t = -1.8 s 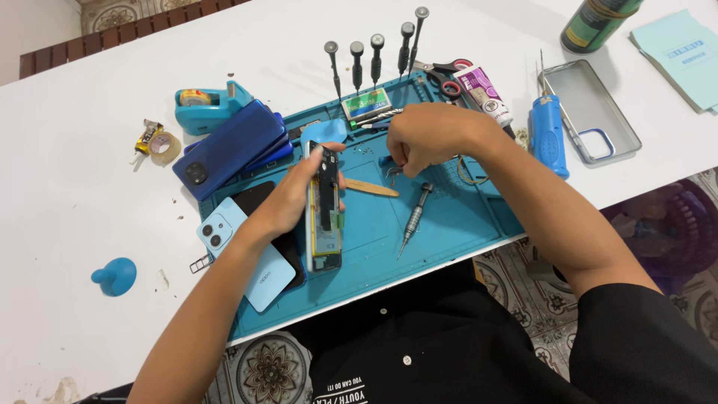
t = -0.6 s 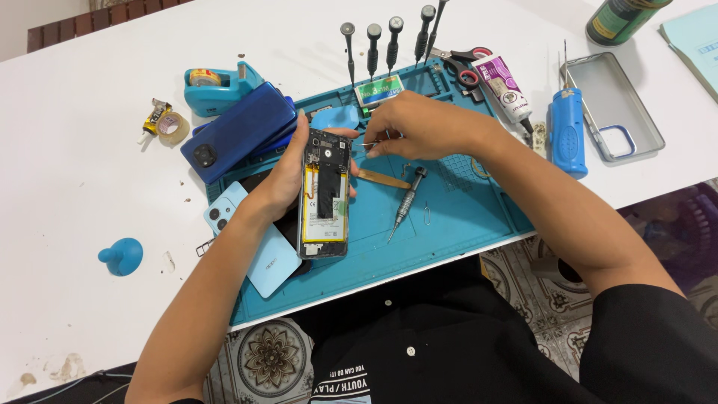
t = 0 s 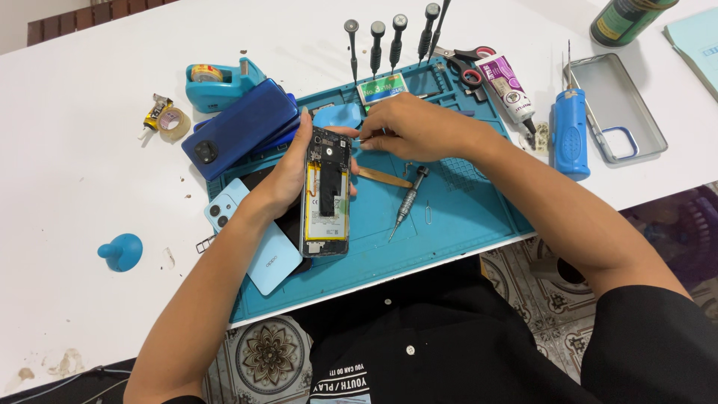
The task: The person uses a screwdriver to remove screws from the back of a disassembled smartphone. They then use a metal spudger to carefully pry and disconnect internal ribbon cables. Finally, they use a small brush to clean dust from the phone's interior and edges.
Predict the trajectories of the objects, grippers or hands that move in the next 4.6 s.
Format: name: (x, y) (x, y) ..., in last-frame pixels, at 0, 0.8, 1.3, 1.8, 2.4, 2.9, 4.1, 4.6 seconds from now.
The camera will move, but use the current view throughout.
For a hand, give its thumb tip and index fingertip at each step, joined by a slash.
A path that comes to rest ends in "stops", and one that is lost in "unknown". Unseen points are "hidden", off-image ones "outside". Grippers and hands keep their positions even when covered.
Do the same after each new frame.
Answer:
opened smartphone with exposed battery: (326, 193) (334, 188) (341, 189) stops
curved metal tweezers: (377, 135) hidden hidden (357, 137) (357, 135) (353, 135) hidden hidden
left hand: (300, 112)/(360, 136) (294, 108)/(350, 135) (299, 116)/(345, 135) stops
right hand: (366, 150)/(368, 145) (350, 157)/(359, 150) (349, 154)/(362, 149) (351, 145)/(354, 140) (360, 144)/(365, 137) (363, 154)/(364, 145) (355, 160)/(364, 155) (350, 160)/(368, 149)

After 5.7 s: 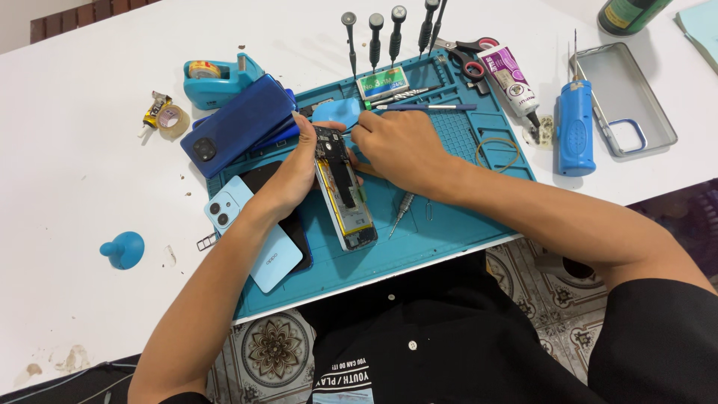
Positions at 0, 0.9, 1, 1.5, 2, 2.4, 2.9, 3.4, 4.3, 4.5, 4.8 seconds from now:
curved metal tweezers: (350, 132) (374, 120) (376, 120) (377, 128) stops
right hand: (351, 163)/(369, 143) (355, 136)/(359, 126) (359, 136)/(364, 125) (366, 141)/(367, 130) (368, 143)/(372, 134) (366, 143)/(369, 136) (366, 143)/(368, 136) (366, 145)/(369, 136) (366, 142)/(368, 135) stops

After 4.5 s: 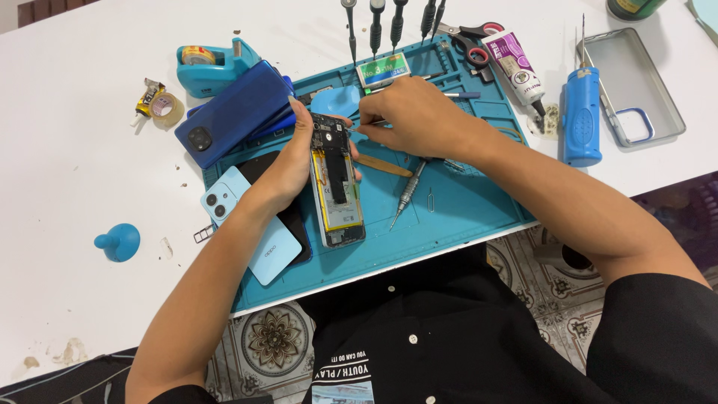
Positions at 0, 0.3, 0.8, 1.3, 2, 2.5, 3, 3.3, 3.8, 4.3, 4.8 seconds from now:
curved metal tweezers: (375, 122) (376, 120) (374, 122) (365, 128) (375, 117) (371, 132) (382, 105) (383, 96) (378, 111) (374, 119) (358, 128)
right hand: (364, 131)/(368, 125) (368, 128)/(371, 122) (365, 132)/(368, 123) (366, 134)/(368, 125) (371, 128)/(373, 114) (368, 144)/(366, 135) (384, 115)/(379, 107) (379, 107)/(373, 93) (366, 121)/(361, 113) (365, 126)/(362, 121) (359, 132)/(380, 136)

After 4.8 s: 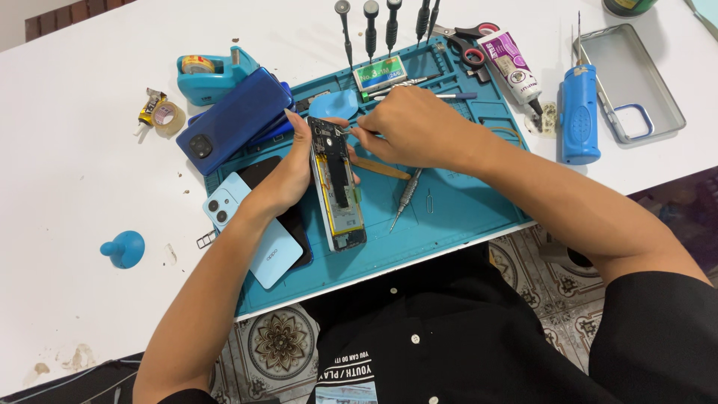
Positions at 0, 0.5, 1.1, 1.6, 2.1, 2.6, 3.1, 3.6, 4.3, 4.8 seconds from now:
opened smartphone with exposed battery: (337, 184) (336, 184) (336, 183) (337, 182) (338, 183) (338, 182) (335, 184) (332, 185) (332, 187) (316, 189)
curved metal tweezers: (357, 131) (346, 134) (377, 105) (371, 113) (368, 113) (355, 119) (354, 113) stops
left hand: (290, 116)/(348, 126) (291, 118)/(342, 125) (291, 117)/(345, 125) (295, 115)/(348, 124) (294, 116)/(346, 125) (293, 115)/(347, 124) (289, 116)/(346, 125) (284, 114)/(346, 127) (286, 118)/(346, 126) (275, 107)/(353, 134)
right hand: (358, 135)/(380, 138) (344, 144)/(370, 150) (363, 114)/(367, 101) (366, 128)/(364, 120) (365, 126)/(363, 120) (362, 122)/(361, 118) (354, 116)/(352, 111) (351, 110)/(353, 108) (360, 106)/(339, 113) (355, 110)/(340, 121)

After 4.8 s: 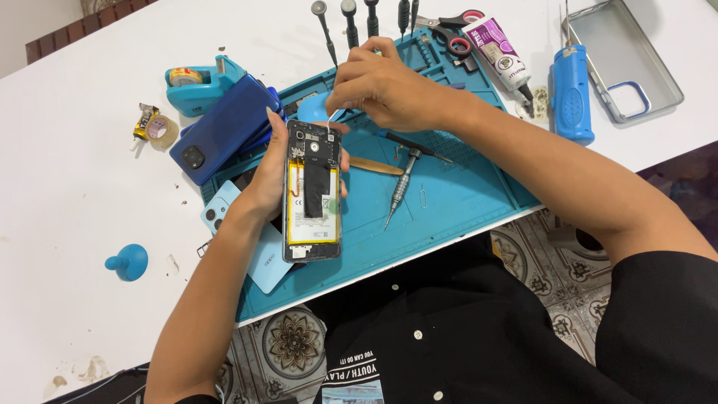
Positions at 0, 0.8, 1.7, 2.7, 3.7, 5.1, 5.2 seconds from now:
curved metal tweezers: (341, 111) (337, 108) (348, 106) (341, 120) (347, 107) (334, 133) (333, 132)
left hand: (265, 112)/(347, 133) (264, 115)/(335, 121) (266, 114)/(336, 125) (264, 115)/(333, 123) (274, 118)/(337, 126) (275, 121)/(331, 140) (276, 119)/(336, 143)
right hand: (347, 109)/(332, 121) (340, 104)/(335, 106) (345, 114)/(342, 107) (336, 111)/(342, 117) (345, 115)/(335, 111) (333, 147)/(331, 132) (332, 146)/(331, 132)

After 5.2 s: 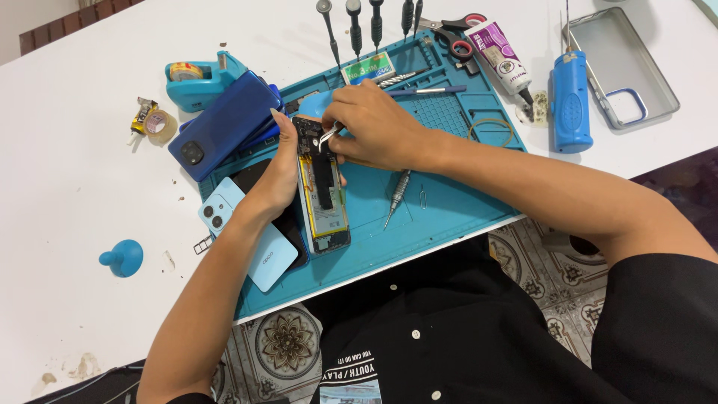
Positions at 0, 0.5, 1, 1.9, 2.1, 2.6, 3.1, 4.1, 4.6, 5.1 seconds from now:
curved metal tweezers: (333, 131) (338, 131) (352, 122) (354, 110) (371, 104) (355, 93) (350, 117) stops
left hand: (276, 117)/(335, 142) (282, 115)/(344, 138) (282, 111)/(344, 132) (286, 114)/(338, 133) (287, 114)/(341, 130) (284, 110)/(342, 123) (281, 111)/(340, 123) (280, 113)/(339, 125) (280, 112)/(340, 127) (279, 111)/(338, 120)
right hand: (332, 146)/(331, 131) (336, 146)/(338, 130) (342, 141)/(341, 125) (350, 123)/(348, 113) (369, 120)/(376, 115) (358, 104)/(347, 93) (355, 130)/(341, 117) (352, 132)/(335, 120) (341, 127)/(324, 116) (342, 135)/(331, 121)

